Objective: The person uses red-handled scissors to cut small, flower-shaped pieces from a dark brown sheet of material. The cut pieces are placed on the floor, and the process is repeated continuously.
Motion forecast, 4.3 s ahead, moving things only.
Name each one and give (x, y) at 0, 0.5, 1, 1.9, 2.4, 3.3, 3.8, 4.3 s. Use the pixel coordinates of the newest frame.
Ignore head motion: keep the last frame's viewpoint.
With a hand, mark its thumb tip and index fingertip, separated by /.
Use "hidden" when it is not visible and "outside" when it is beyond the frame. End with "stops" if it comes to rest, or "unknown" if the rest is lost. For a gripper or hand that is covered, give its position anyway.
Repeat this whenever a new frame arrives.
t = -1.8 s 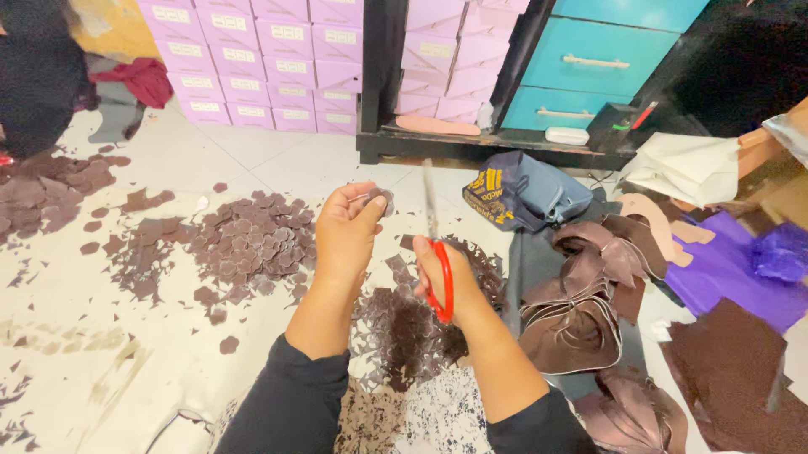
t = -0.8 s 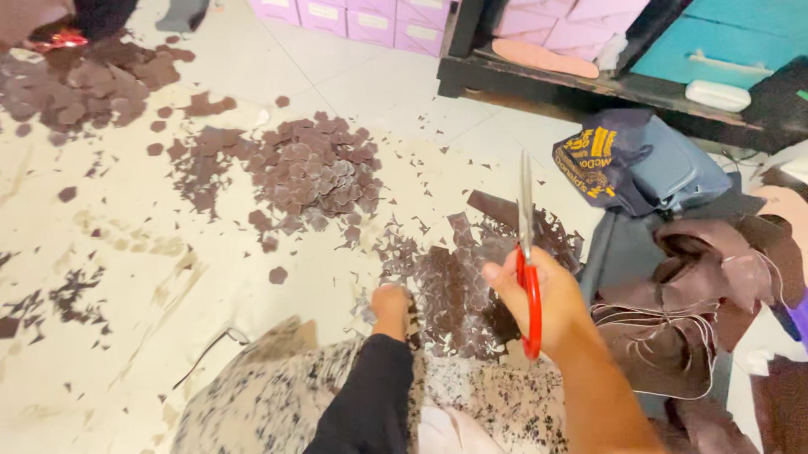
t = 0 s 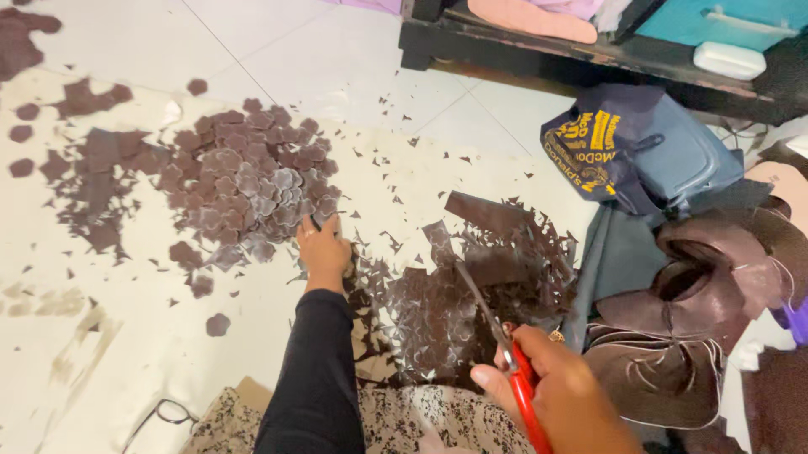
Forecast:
red-handled scissors: (509, 354) (503, 372) (567, 306) (637, 358) (621, 334) (531, 323) (515, 344) (508, 338)
small dark brown piece of material: hidden (323, 237) (389, 164) (529, 363) (528, 289) (530, 266) (509, 286) (506, 285)
left hand: (342, 234)/(334, 207) (327, 237)/(321, 226) (368, 173)/(377, 175) (511, 334)/(530, 327) (506, 305)/(499, 283) (534, 298)/(511, 270) (515, 316)/(493, 284) (512, 315)/(488, 286)
right hand: (480, 376)/(512, 365) (483, 393)/(513, 375) (521, 314)/(524, 319) (562, 375)/(584, 367) (538, 341)/(553, 335) (489, 354)/(485, 329) (480, 376)/(476, 357) (479, 362)/(476, 354)

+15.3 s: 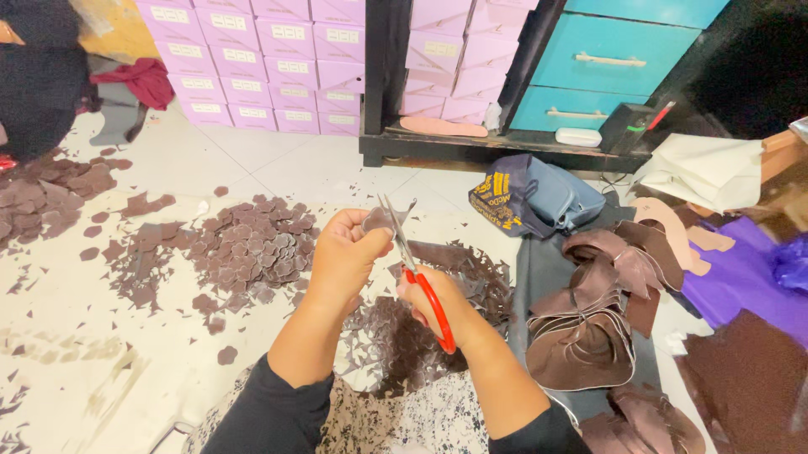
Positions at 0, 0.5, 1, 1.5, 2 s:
small dark brown piece of material: (379, 222) (379, 221) (384, 222) (389, 222) (396, 223)
left hand: (387, 232)/(380, 217) (386, 230)/(378, 214) (390, 229)/(384, 227) (394, 229)/(388, 236) (401, 229)/(397, 237)

